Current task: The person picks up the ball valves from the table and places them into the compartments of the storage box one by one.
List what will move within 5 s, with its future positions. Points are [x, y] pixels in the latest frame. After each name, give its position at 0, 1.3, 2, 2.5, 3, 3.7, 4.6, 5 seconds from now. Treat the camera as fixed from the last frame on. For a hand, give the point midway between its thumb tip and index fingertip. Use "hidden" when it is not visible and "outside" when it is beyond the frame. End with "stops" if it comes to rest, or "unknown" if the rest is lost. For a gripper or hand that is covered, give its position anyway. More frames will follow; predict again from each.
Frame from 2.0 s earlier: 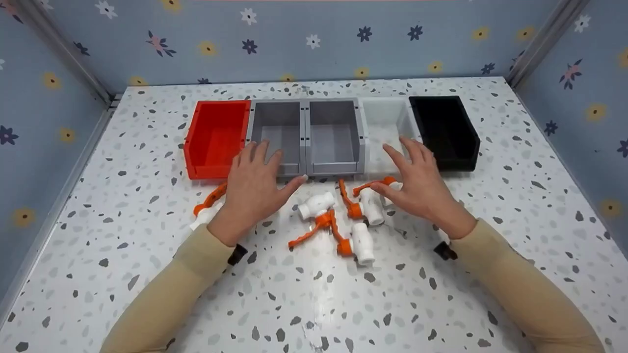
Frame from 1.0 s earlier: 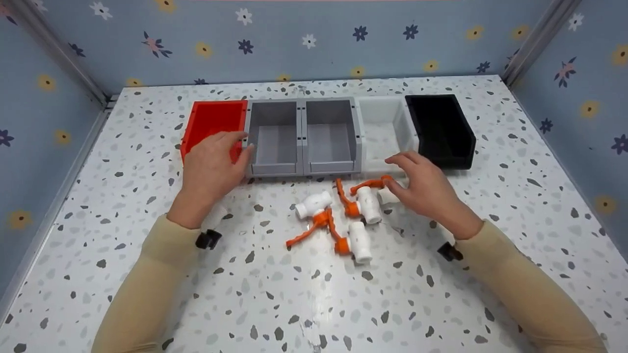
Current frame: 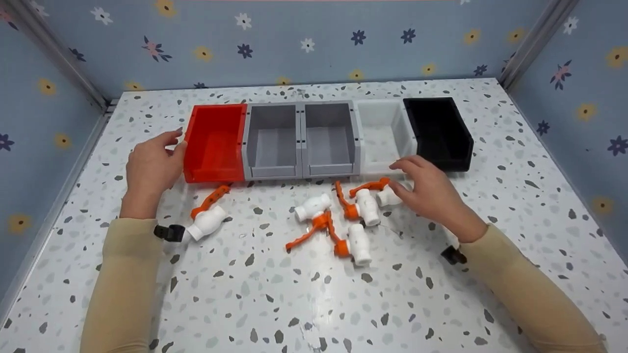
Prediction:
white ball valve with orange handle: [388, 193] [388, 193] [388, 194] [388, 194] [388, 192] [394, 182] [417, 159] [429, 148]
left hand: [176, 133] [181, 144] stops
right hand: [383, 172] [374, 190] [376, 198] [375, 198] [376, 195] [382, 183] [405, 159] [418, 149]

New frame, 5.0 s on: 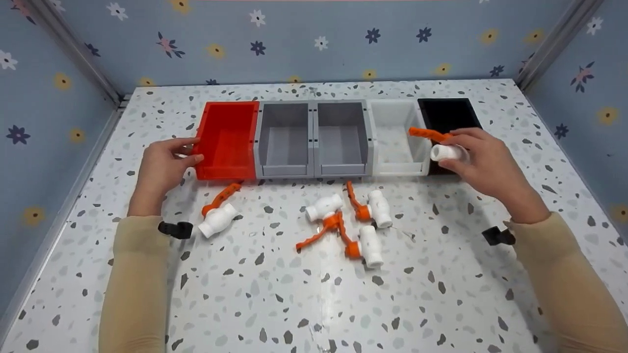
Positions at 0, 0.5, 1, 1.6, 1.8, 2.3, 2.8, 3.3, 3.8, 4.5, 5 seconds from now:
white ball valve with orange handle: [446, 150] [456, 138] [453, 132] [454, 130] [451, 131] [445, 134] [444, 138] [443, 140] [443, 140] [447, 142] [449, 145]
right hand: [433, 150] [443, 137] [443, 129] [442, 126] [442, 126] [436, 131] stops

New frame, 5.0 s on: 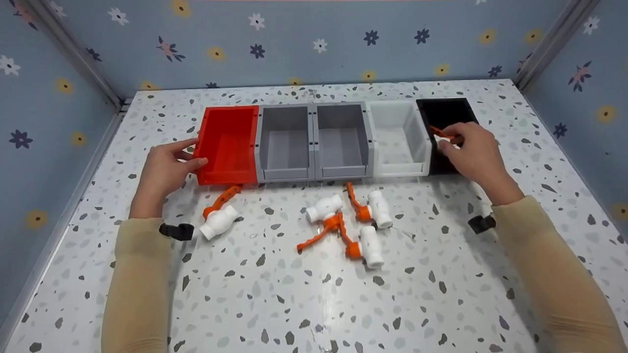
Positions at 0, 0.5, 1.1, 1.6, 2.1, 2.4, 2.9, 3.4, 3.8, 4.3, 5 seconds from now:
right hand: [434, 133] [421, 140] [406, 153] [387, 171] [370, 198] [369, 209] [368, 213] [366, 214] [367, 214] [369, 214] [376, 209]

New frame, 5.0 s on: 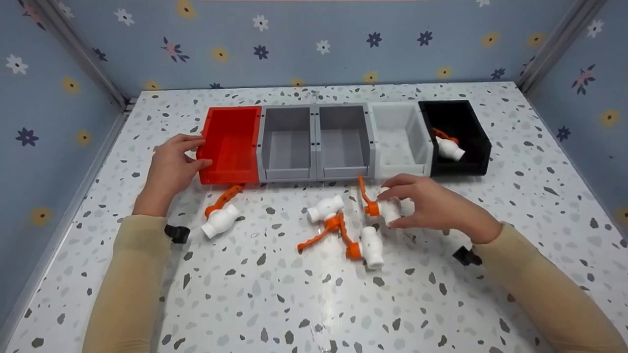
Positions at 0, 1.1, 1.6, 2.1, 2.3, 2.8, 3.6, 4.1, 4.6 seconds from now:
white ball valve with orange handle: [386, 208] [400, 182] [405, 166] [404, 156] [401, 152] [398, 150] [394, 145] [390, 147] [388, 149]
right hand: [377, 210] [392, 184] [397, 169] [394, 155] [390, 152] [387, 148] [381, 144] stops

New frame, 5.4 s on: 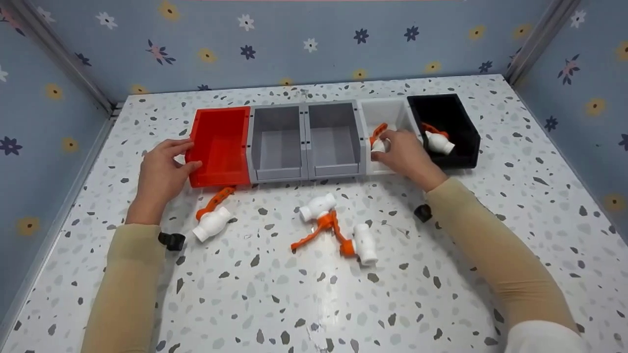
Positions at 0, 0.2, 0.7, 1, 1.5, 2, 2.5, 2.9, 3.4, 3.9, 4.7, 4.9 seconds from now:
right hand: [368, 143] [370, 143] [372, 144] [373, 144] [374, 156] [361, 181] [356, 205] [352, 238] [355, 251] stops

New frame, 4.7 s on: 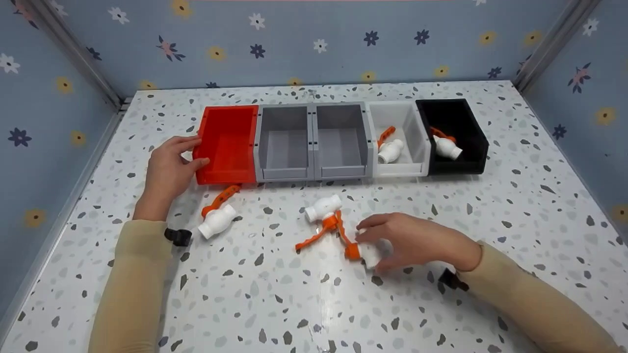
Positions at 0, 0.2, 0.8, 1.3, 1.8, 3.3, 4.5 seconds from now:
white ball valve with orange handle: [367, 250] [367, 249] [371, 245] [372, 243] [373, 236] [365, 197] [353, 171]
right hand: [359, 253] [360, 251] [363, 247] [365, 245] [366, 237] [356, 198] [343, 168]

